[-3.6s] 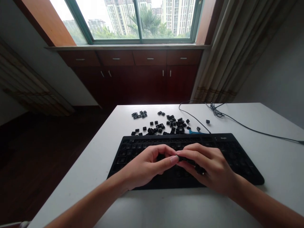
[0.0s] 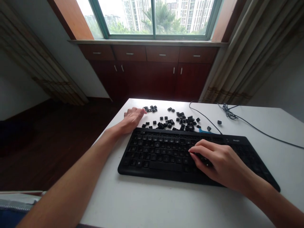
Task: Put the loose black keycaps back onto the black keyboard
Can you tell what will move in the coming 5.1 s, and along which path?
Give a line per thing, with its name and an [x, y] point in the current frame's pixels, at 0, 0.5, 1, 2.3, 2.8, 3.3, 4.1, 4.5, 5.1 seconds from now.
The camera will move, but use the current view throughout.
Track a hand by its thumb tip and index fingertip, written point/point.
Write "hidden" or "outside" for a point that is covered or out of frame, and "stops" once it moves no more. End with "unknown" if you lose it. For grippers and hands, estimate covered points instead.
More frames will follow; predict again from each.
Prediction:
black keycap: hidden hidden [193, 154] [194, 152] [193, 154] [188, 165] [182, 189] [180, 192] [179, 194]
handful of black keycaps: [206, 161] [207, 163] [221, 169] [218, 167] [219, 168] [214, 178] [210, 202] [210, 204] [208, 205]
left hand: [143, 110]/[147, 114] [139, 107]/[147, 110] [191, 159]/[196, 148] [193, 159]/[193, 149] [193, 163]/[194, 151] [183, 176]/[190, 157] [175, 201]/[185, 186] [175, 204]/[182, 189] [169, 214]/[180, 190]
right hand: [196, 157]/[190, 154] [196, 157]/[189, 152] [200, 162]/[198, 151] [198, 160]/[196, 150] [200, 160]/[197, 153] [194, 170]/[192, 161] [188, 188]/[188, 186] [188, 191]/[187, 189] [187, 193]/[185, 189]

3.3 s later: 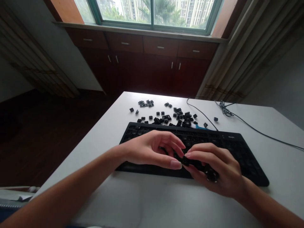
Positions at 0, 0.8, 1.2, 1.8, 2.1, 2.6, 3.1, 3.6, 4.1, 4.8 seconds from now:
black keycap: [185, 161] [178, 185] [176, 188] [174, 190] [174, 190] [176, 188] [175, 189] [175, 189] stops
handful of black keycaps: [211, 174] [207, 198] [206, 200] [204, 201] [203, 200] [202, 198] [205, 203] stops
left hand: [179, 173]/[187, 153] [171, 198]/[181, 182] [171, 202]/[178, 186] [165, 212]/[176, 186] [163, 215]/[176, 185] [167, 216]/[176, 183] [166, 214]/[175, 184] [165, 216]/[174, 184] [166, 218]/[172, 184] [165, 221]/[172, 185]
right hand: [191, 166]/[189, 158] [184, 184]/[184, 182] [184, 187]/[183, 185] [183, 189]/[181, 186] [182, 189]/[180, 185] [182, 187]/[177, 181] [184, 186]/[180, 184] [185, 188]/[179, 184] [186, 189]/[177, 184] [184, 191]/[177, 185]

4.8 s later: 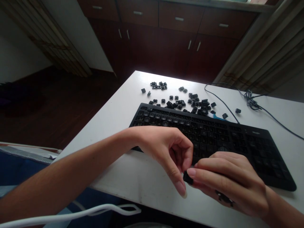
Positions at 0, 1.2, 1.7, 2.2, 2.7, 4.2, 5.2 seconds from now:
black keycap: [188, 178] [186, 179] [190, 174] [202, 147] [203, 139] [249, 165] [241, 164]
handful of black keycaps: [225, 199] [226, 202] [227, 195] [235, 170] [228, 163] [291, 197] [279, 195]
left hand: [182, 210]/[186, 172] [183, 212]/[186, 173] [182, 210]/[190, 170] [202, 153]/[202, 148] [206, 143]/[209, 147] [205, 177]/[216, 179] [205, 176]/[211, 177]
right hand: [197, 179]/[192, 173] [201, 181]/[190, 175] [200, 173]/[195, 169] [208, 153]/[209, 145] [207, 149]/[204, 136] [259, 177]/[253, 168] [256, 176]/[245, 166]

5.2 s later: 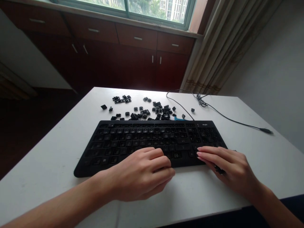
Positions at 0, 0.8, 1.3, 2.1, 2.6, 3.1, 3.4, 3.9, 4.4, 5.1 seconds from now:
handful of black keycaps: [219, 170] [228, 147] [258, 144] [229, 143] [205, 105] [187, 104] [176, 103] [158, 103] [156, 108] [158, 105]
black keycap: hidden hidden hidden hidden hidden [157, 108] [155, 108] [137, 108] [134, 113] [136, 111]
left hand: [168, 177]/[173, 175] [166, 178]/[172, 176] [167, 178]/[172, 177] [167, 179]/[170, 177] [166, 180]/[171, 177] [165, 183]/[167, 177] [148, 144]/[157, 140] [137, 117]/[135, 104] [136, 118]/[137, 109] [138, 120]/[138, 106]
right hand: [207, 160]/[198, 155] [218, 133]/[234, 159] [212, 133]/[229, 160] [204, 132]/[218, 156] [186, 102]/[192, 112] [153, 111]/[154, 109] [152, 110]/[154, 110] [138, 103]/[137, 111] [136, 109]/[134, 111] [139, 109]/[137, 106]

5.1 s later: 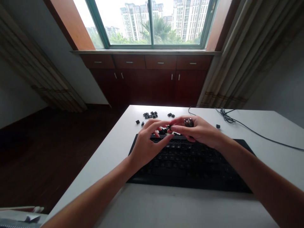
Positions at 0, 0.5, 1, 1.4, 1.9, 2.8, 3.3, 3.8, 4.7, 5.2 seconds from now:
handful of black keycaps: [189, 123] [229, 141] [227, 155] [219, 174] [221, 173] [224, 158] stops
black keycap: [170, 127] [207, 135] [206, 149] [197, 163] [194, 157] [204, 152] stops
left hand: [171, 135]/[171, 123] [180, 157]/[186, 148] [185, 159]/[190, 148] [197, 172]/[198, 157] [192, 164]/[193, 153] [193, 175]/[202, 172] [193, 178]/[200, 175] stops
right hand: [174, 127]/[169, 123] [210, 140]/[205, 132] [207, 152]/[206, 147] [201, 166]/[200, 162] [201, 167]/[196, 156] [210, 156]/[208, 156] [211, 156]/[210, 157] [212, 156]/[211, 157] [212, 157]/[212, 158] [214, 158]/[209, 157]

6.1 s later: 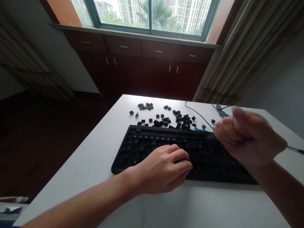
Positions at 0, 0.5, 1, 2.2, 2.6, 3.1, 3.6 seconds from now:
handful of black keycaps: [226, 137] [216, 132] [227, 122] [203, 111] [200, 113] [198, 115] [198, 115]
black keycap: hidden hidden hidden hidden [163, 117] [175, 113] [179, 117]
left hand: [187, 172]/[193, 169] [187, 172]/[192, 170] [188, 172]/[193, 169] [162, 119]/[164, 116] [165, 118]/[165, 117] [175, 111]/[178, 114] [177, 114]/[179, 116]
right hand: [225, 113]/[240, 141] [204, 119]/[216, 141] [201, 116]/[213, 135] [191, 112]/[193, 116] [189, 114]/[192, 118] [186, 119]/[181, 112] [185, 119]/[179, 111]

